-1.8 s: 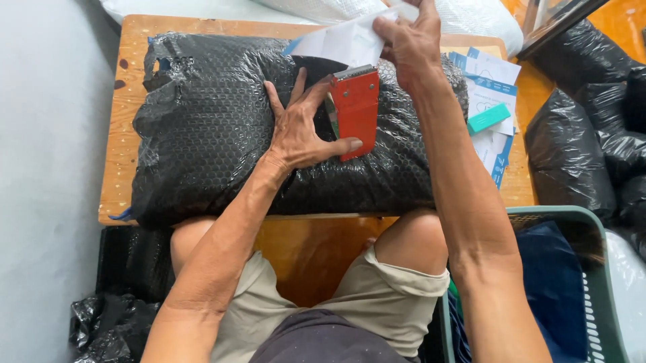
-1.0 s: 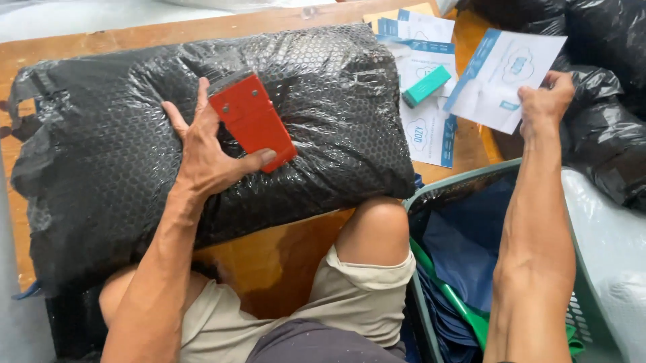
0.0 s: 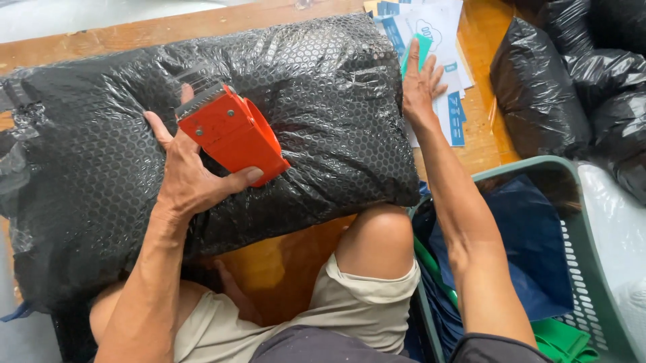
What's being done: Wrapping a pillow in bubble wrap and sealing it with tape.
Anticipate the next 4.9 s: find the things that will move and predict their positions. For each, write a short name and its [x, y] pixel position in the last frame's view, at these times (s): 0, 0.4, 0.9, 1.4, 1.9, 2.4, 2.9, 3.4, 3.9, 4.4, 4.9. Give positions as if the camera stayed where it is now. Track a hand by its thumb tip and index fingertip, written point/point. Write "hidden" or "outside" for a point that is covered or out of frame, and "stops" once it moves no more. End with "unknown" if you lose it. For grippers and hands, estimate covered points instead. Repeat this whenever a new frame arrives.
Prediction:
red tape dispenser: [234, 133] [238, 132] [238, 133] [237, 133] [244, 137] [224, 143] [241, 142] [244, 132] [245, 124] [240, 129] [236, 127]
white and blue printed card: [440, 45] [432, 43] [428, 33] [430, 29] [421, 42] stops
white and blue printed card: [446, 123] [425, 114] [425, 101] [419, 91] [429, 103] stops
small teal box: [416, 54] [410, 39] [410, 39] [411, 28] [407, 60] stops
left hand: [260, 178]/[240, 110] [264, 177]/[246, 114] [263, 178]/[245, 110] [262, 178]/[244, 113] [264, 179]/[233, 103] [165, 167]/[171, 87] [152, 167]/[172, 83] [104, 147]/[167, 93] [192, 104]/[173, 73] [194, 95]/[158, 67] [186, 84]/[133, 45]
right hand: [403, 73]/[418, 42] [420, 126]/[446, 64] [422, 107]/[425, 65] [426, 91]/[404, 29] [309, 104]/[320, 77] [235, 173]/[241, 116] [233, 157]/[262, 106] [242, 155]/[252, 118] [244, 147]/[252, 113] [227, 162]/[246, 119] [223, 164]/[241, 116]

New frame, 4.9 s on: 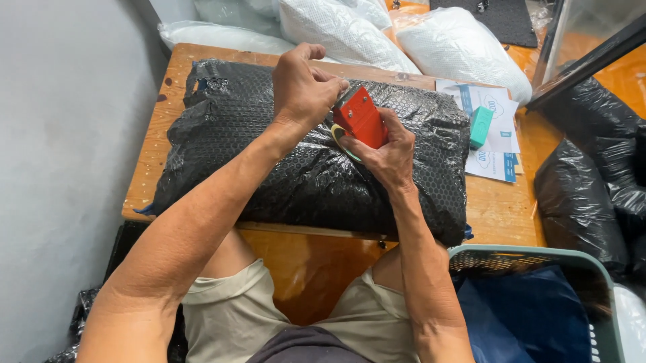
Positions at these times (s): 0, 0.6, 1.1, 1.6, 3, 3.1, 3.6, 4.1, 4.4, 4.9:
red tape dispenser: [359, 119] [358, 117] [356, 119] [358, 119] [355, 111] [354, 111] [354, 122] [364, 120] [376, 119] [534, 172]
strip of clear tape: hidden [335, 80] [322, 78] hidden [363, 103] [362, 103] [392, 148] hidden hidden hidden
left hand: [342, 80]/[322, 47] [333, 62]/[315, 32] [317, 43]/[300, 14] [341, 64]/[342, 16] [385, 135]/[383, 116] [386, 136]/[384, 118] [406, 175]/[412, 157] unknown
right hand: [340, 142]/[364, 114] [340, 141]/[364, 113] [338, 138]/[361, 110] [336, 137]/[360, 111] [371, 124]/[368, 113] [371, 124]/[368, 113] [349, 132]/[360, 118] [347, 133]/[367, 115] [360, 137]/[380, 115] [507, 184]/[538, 169]

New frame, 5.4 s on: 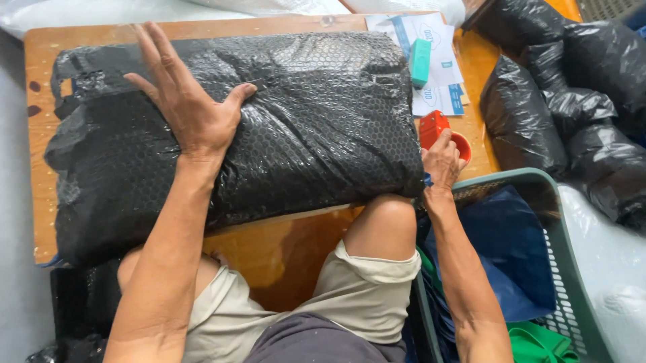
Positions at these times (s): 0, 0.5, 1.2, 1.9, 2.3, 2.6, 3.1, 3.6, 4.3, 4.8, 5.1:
strip of clear tape: hidden hidden [194, 43] [250, 69] [249, 88] [250, 88] [251, 90] [245, 92] [252, 96] [250, 91] hidden
left hand: [258, 80]/[156, 31] [248, 94]/[143, 44] [228, 83]/[119, 32] [245, 98]/[240, 86] [237, 92]/[235, 97] [236, 88]/[234, 98] [236, 88]/[235, 96] [234, 91]/[229, 89] [236, 95]/[221, 72] [231, 91]/[218, 78] [225, 91]/[216, 75]
right hand: [423, 148]/[448, 129] [335, 78]/[340, 55] [199, 31]/[200, 2] [255, 45]/[255, 34] [245, 76]/[213, 9] [246, 80]/[211, 14] [246, 86]/[209, 25] [245, 94]/[211, 30] [249, 96]/outside [262, 70]/[252, 48] [243, 93]/[246, 63]

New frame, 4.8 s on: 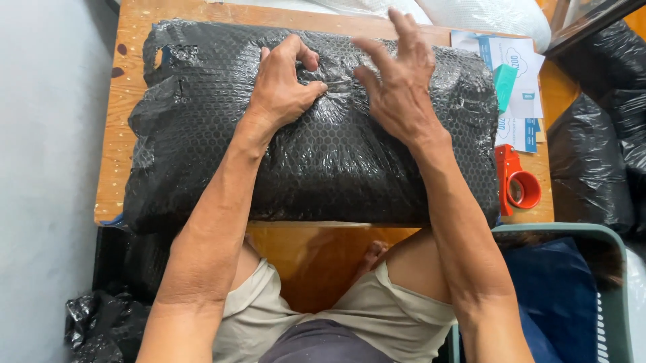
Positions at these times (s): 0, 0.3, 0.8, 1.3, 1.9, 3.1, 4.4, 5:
pillow in black bubble wrap: [313, 125] [313, 125] [313, 125] [313, 125] [313, 125] [313, 125] [313, 125] [320, 136]
left hand: [320, 83]/[311, 67] [313, 82]/[310, 64] [295, 80]/[308, 56] [291, 81]/[316, 69] [320, 89]/[324, 79] [313, 85]/[322, 76] [324, 84]/[318, 62] [296, 88]/[262, 34]
right hand: [357, 68]/[353, 44] [336, 89]/[338, 57] [319, 57]/[362, 1] [315, 114]/[317, 88] [310, 122]/[350, 72] [344, 83]/[381, 60] [391, 94]/[411, 60] [360, 200]/[409, 173]

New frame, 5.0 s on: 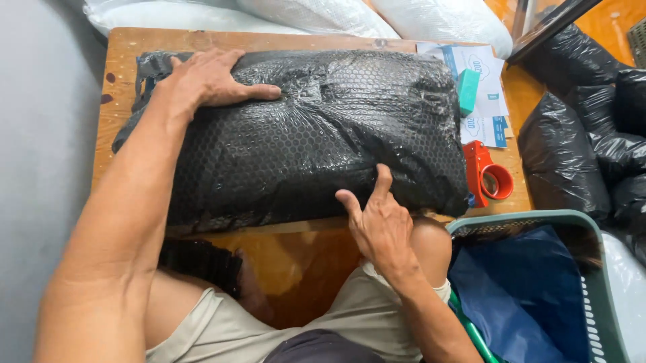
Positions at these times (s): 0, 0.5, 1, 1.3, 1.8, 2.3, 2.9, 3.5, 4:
pillow in black bubble wrap: [298, 136] [304, 120] [269, 122] [277, 115] [274, 120] [279, 125] [273, 130] stops
red tape dispenser: [485, 174] [485, 174] [485, 174] [485, 174] [485, 174] [485, 174] [485, 174] [485, 174] [482, 149]
left hand: [275, 96]/[241, 51] [253, 153]/[223, 165] [351, 191]/[330, 201] [372, 185]/[370, 173] [231, 133]/[192, 98] [159, 149]/[147, 145] [296, 170]/[287, 96] [297, 173]/[302, 132] [300, 172]/[300, 127]
right hand: [341, 194]/[386, 166] [312, 32]/[330, 16] [240, 65]/[231, 40] [247, 76]/[232, 51] [259, 103]/[260, 56] [397, 132]/[432, 102] [296, 193]/[312, 117] [315, 184]/[323, 139] [467, 159]/[492, 159]

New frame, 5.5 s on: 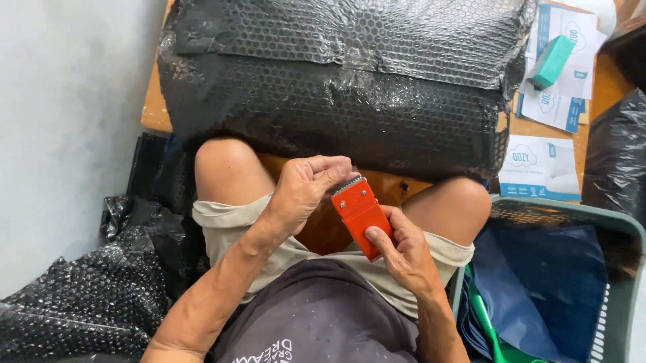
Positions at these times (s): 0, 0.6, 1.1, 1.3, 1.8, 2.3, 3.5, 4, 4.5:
red tape dispenser: [361, 215] [347, 212] [341, 211] [341, 209] [340, 207] [340, 207] [365, 213] [337, 192] [571, 152]
strip of clear tape: hidden [326, 168] [320, 164] [318, 162] [318, 162] [323, 164] hidden hidden [379, 178]
left hand: [347, 169]/[349, 159] [322, 157]/[317, 137] [311, 147]/[304, 127] [308, 142]/[301, 126] [312, 142]/[305, 124] [319, 155]/[313, 133] [358, 208]/[384, 182] [411, 257]/[430, 231] [366, 189]/[357, 144]
right hand: [367, 229]/[362, 213] [336, 242]/[354, 214] [324, 242]/[352, 209] [328, 235]/[349, 204] [338, 234]/[352, 186] [342, 238]/[353, 184] [347, 232]/[369, 177] [344, 233]/[361, 173] [521, 165]/[601, 145]

